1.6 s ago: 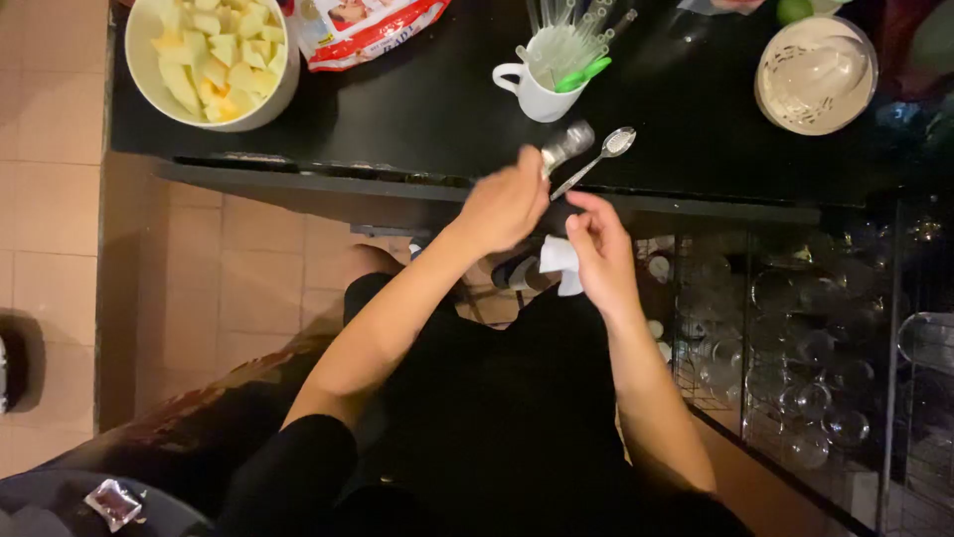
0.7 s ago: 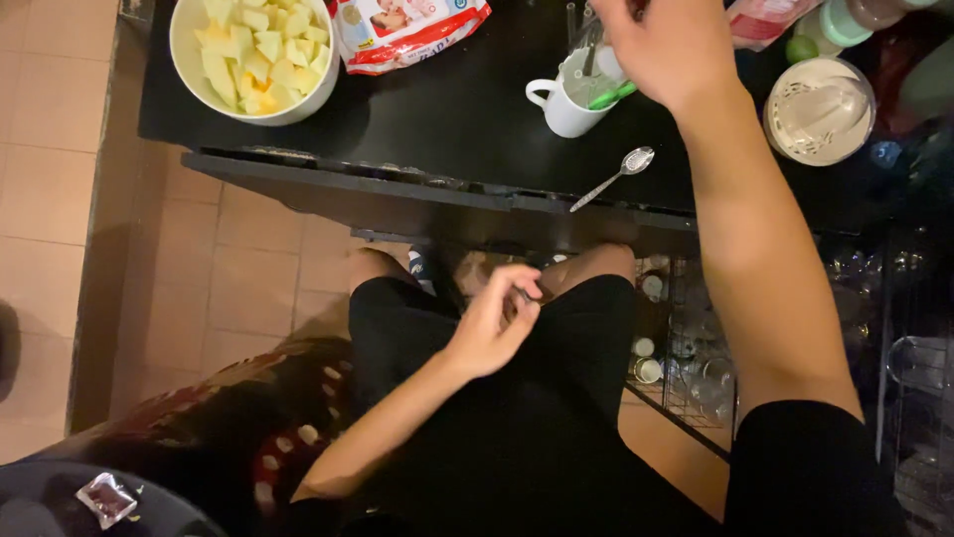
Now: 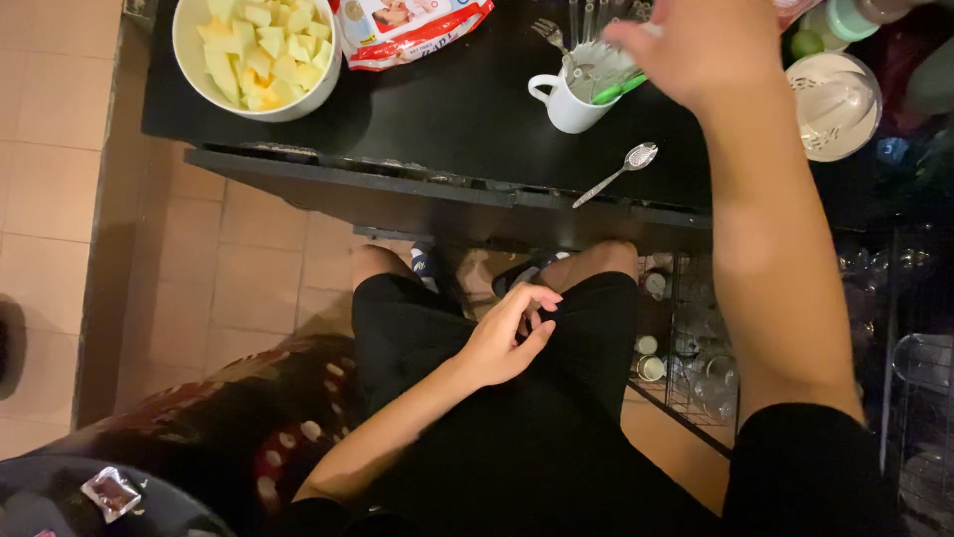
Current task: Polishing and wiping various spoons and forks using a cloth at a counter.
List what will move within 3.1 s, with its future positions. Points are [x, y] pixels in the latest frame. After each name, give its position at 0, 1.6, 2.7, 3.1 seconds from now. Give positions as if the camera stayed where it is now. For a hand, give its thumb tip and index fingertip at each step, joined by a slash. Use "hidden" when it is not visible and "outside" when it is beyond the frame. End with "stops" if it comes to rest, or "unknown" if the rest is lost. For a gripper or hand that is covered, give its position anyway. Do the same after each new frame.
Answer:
white wiping cloth: [647, 33] hidden [511, 282] [560, 246]
metal spoon: [617, 173] [595, 44] hidden hidden
left hand: [549, 327]/[554, 297] [557, 305]/[563, 289] [513, 292]/[514, 292] [534, 228]/[543, 226]
right hand: [618, 46]/[654, 19] [633, 34]/[623, 20] [600, 140]/[705, 93] [648, 344]/[719, 316]

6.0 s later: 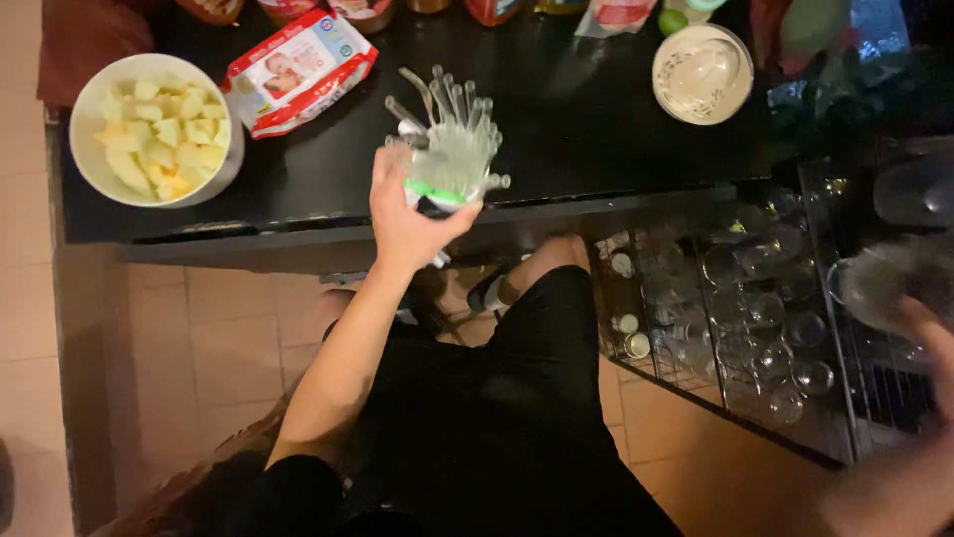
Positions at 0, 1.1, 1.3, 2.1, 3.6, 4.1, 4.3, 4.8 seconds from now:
white wiping cloth: [432, 254] hidden hidden [615, 334] [597, 316] [536, 305] [556, 261] [550, 282]
white mug of clear straws: [446, 176] [369, 296] [397, 293] [764, 367] [922, 372] stops
cut-glass tumbler of cutlery: [885, 286] [436, 138] [483, 133] stops
left hand: [472, 202]/[429, 160] [393, 318]/[350, 289] [416, 317]/[381, 277] [625, 347]/[641, 323] [606, 314]/[617, 304] [521, 275]/[516, 255] [484, 191]/[459, 170] [451, 126]/[422, 119]
right hand: [866, 288]/[882, 274] [432, 181]/[450, 91] [450, 301]/[443, 181] [730, 370]/[822, 354] [937, 427]/outside [542, 302]/[533, 300] [548, 281]/[530, 268] [548, 300]/[540, 295]

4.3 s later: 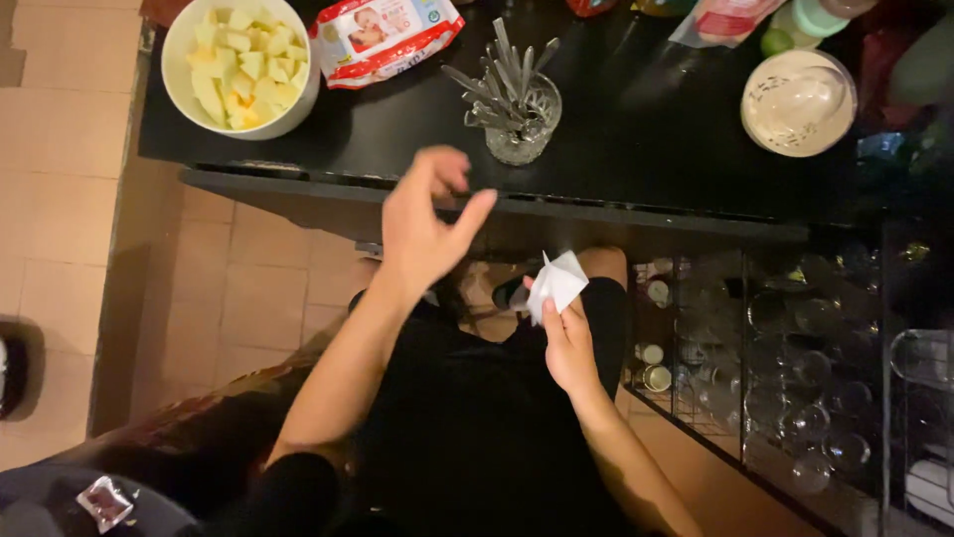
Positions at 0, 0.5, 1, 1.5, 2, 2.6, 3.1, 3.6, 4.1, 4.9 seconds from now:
white wiping cloth: [558, 283] [550, 302] [553, 299] [555, 272] [510, 279] [537, 267] [499, 277] [489, 302] [494, 293] [524, 260]
metal spoon: [468, 84] [468, 84] [455, 114] [509, 249] [504, 300] [501, 278] [471, 269] [464, 269] [468, 274] [494, 288]
left hand: [491, 198]/[469, 171] [471, 123]/[442, 111] [444, 91]/[426, 93] [448, 263]/[437, 272] [486, 321]/[492, 314] [479, 307]/[488, 301] [473, 301]/[482, 298] [473, 301]/[482, 297] [470, 298]/[475, 292] [488, 315]/[489, 311]
right hand: [545, 303]/[530, 284] [544, 321]/[537, 313] [542, 316]/[538, 304] [539, 283]/[542, 263] [515, 280]/[522, 259] [533, 277]/[538, 248] [501, 308]/[499, 299] [497, 314]/[487, 312] [515, 283]/[514, 269] [539, 275]/[541, 252]

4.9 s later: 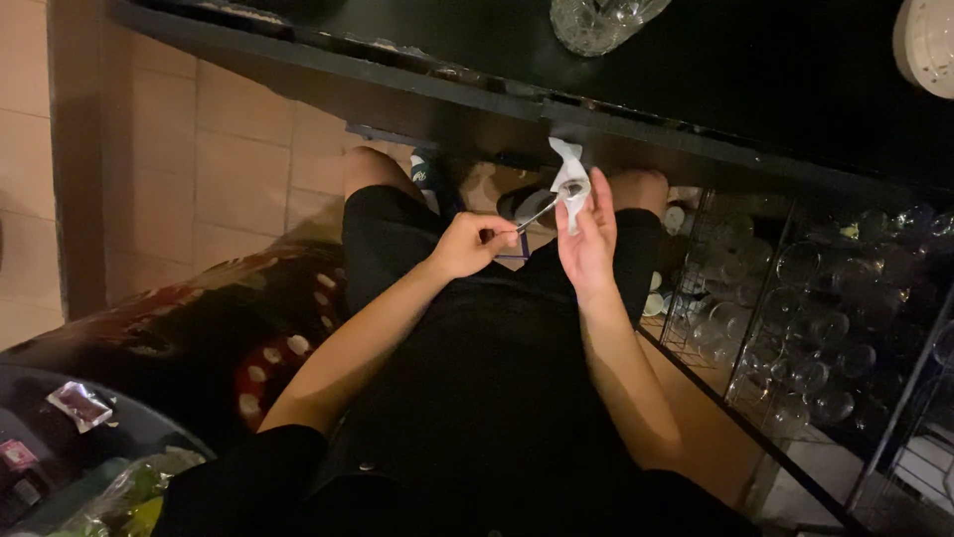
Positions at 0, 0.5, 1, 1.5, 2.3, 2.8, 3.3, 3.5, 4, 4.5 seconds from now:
white wiping cloth: [571, 182] [563, 200] [561, 213] [581, 205] [580, 210] [580, 206] [575, 211] [564, 208] [575, 209] [576, 214]
metal spoon: [543, 210] [539, 223] [537, 220] [544, 223] [543, 228] [546, 227] [540, 225] [533, 223] [538, 229] [537, 231]
left hand: [515, 238]/[516, 233] [514, 239]/[517, 233] [511, 236]/[514, 227] [510, 241]/[509, 244] [513, 245]/[508, 256] [512, 241]/[508, 250] [514, 242]/[511, 253] [512, 243]/[507, 250] [511, 246]/[504, 256] [507, 248]/[501, 259]
right hand: [585, 203]/[593, 175] [581, 196]/[568, 199] [582, 199]/[572, 199] [584, 197]/[582, 193] [578, 208]/[578, 197] [582, 204]/[581, 198] [579, 207]/[574, 204] [557, 211]/[556, 202] [571, 206]/[573, 193] [573, 209]/[574, 199]

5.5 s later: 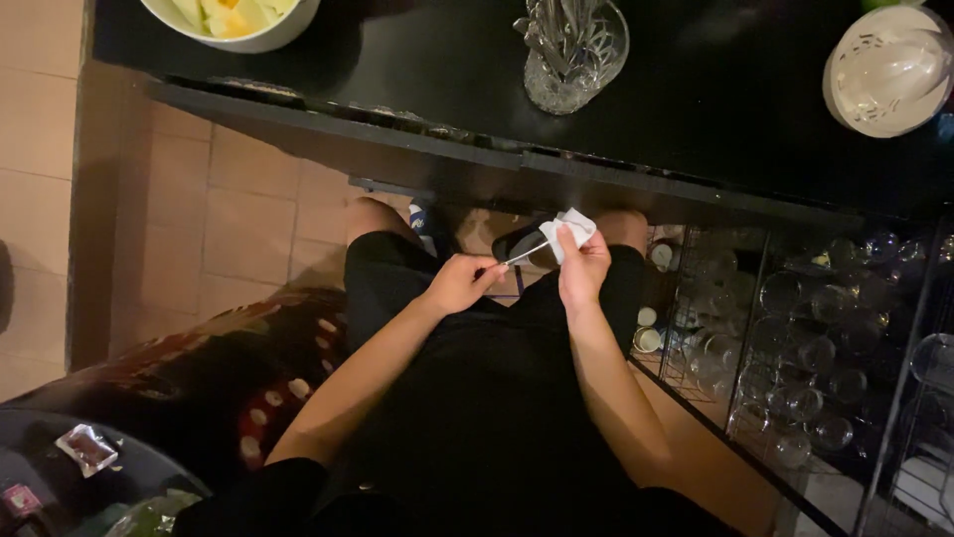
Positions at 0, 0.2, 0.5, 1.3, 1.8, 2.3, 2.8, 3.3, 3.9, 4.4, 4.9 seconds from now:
white wiping cloth: [566, 233] [568, 228] [562, 238] [567, 234] [558, 234] [567, 228] [568, 232] [518, 247] [558, 234] stops
left hand: [504, 271]/[501, 275] [504, 271]/[500, 278] [499, 267]/[496, 279] [503, 270]/[498, 276] [502, 268]/[496, 275] [500, 267]/[493, 276] [500, 265]/[494, 273] [498, 265]/[497, 272] [490, 247]/[498, 272] [502, 265]/[496, 271] [504, 272]/[493, 271]
right hand: [565, 227]/[569, 218] [571, 226]/[568, 219] [561, 230]/[562, 223] [561, 229]/[563, 216] [559, 228]/[556, 220] [565, 227]/[564, 219] [564, 227]/[563, 221] [524, 237]/[515, 235] [568, 225]/[557, 224] [571, 224]/[561, 215] [551, 230]/[549, 220]

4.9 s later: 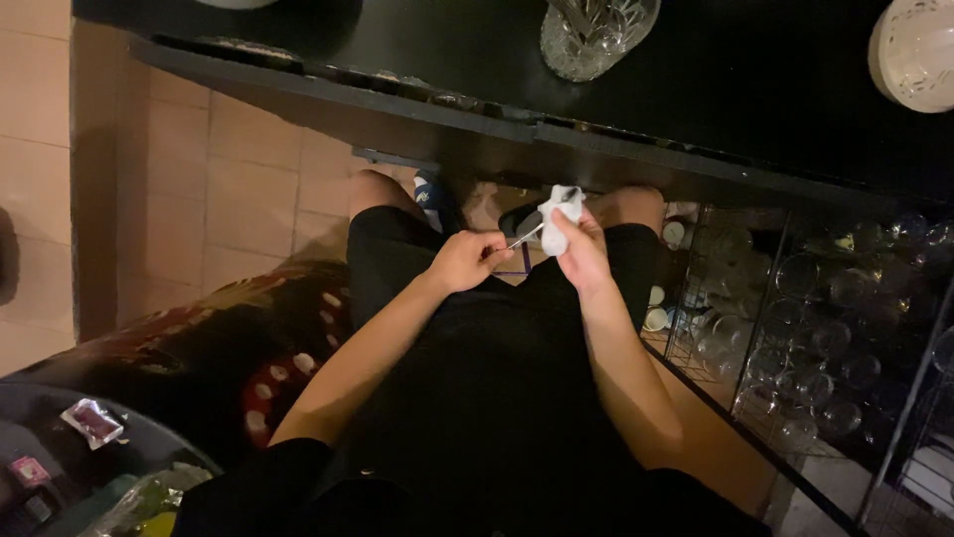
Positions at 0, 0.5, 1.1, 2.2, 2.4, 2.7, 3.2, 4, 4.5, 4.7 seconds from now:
white wiping cloth: [560, 218] [532, 237] [575, 205] [587, 206] [575, 211] [579, 210] [578, 213] [547, 229] [582, 221] [586, 219]
metal spoon: [534, 231] [536, 231] [541, 225] [549, 231] [538, 236] [543, 237] [534, 240] [528, 242] [541, 246] [546, 246]
left hand: [510, 255]/[499, 254] [511, 250]/[503, 250] [511, 243]/[504, 248] [513, 250]/[503, 254] [518, 253]/[506, 256] [523, 258]/[512, 259] [511, 259]/[503, 259] [518, 261]/[507, 264] stops
right hand: [559, 211]/[557, 201] [544, 213]/[522, 224] [584, 204]/[576, 195] [591, 201]/[585, 190] [587, 202]/[582, 191] [585, 209]/[583, 199] [582, 212]/[578, 204] [541, 235]/[539, 226] [587, 218]/[584, 209] [593, 216]/[587, 209]

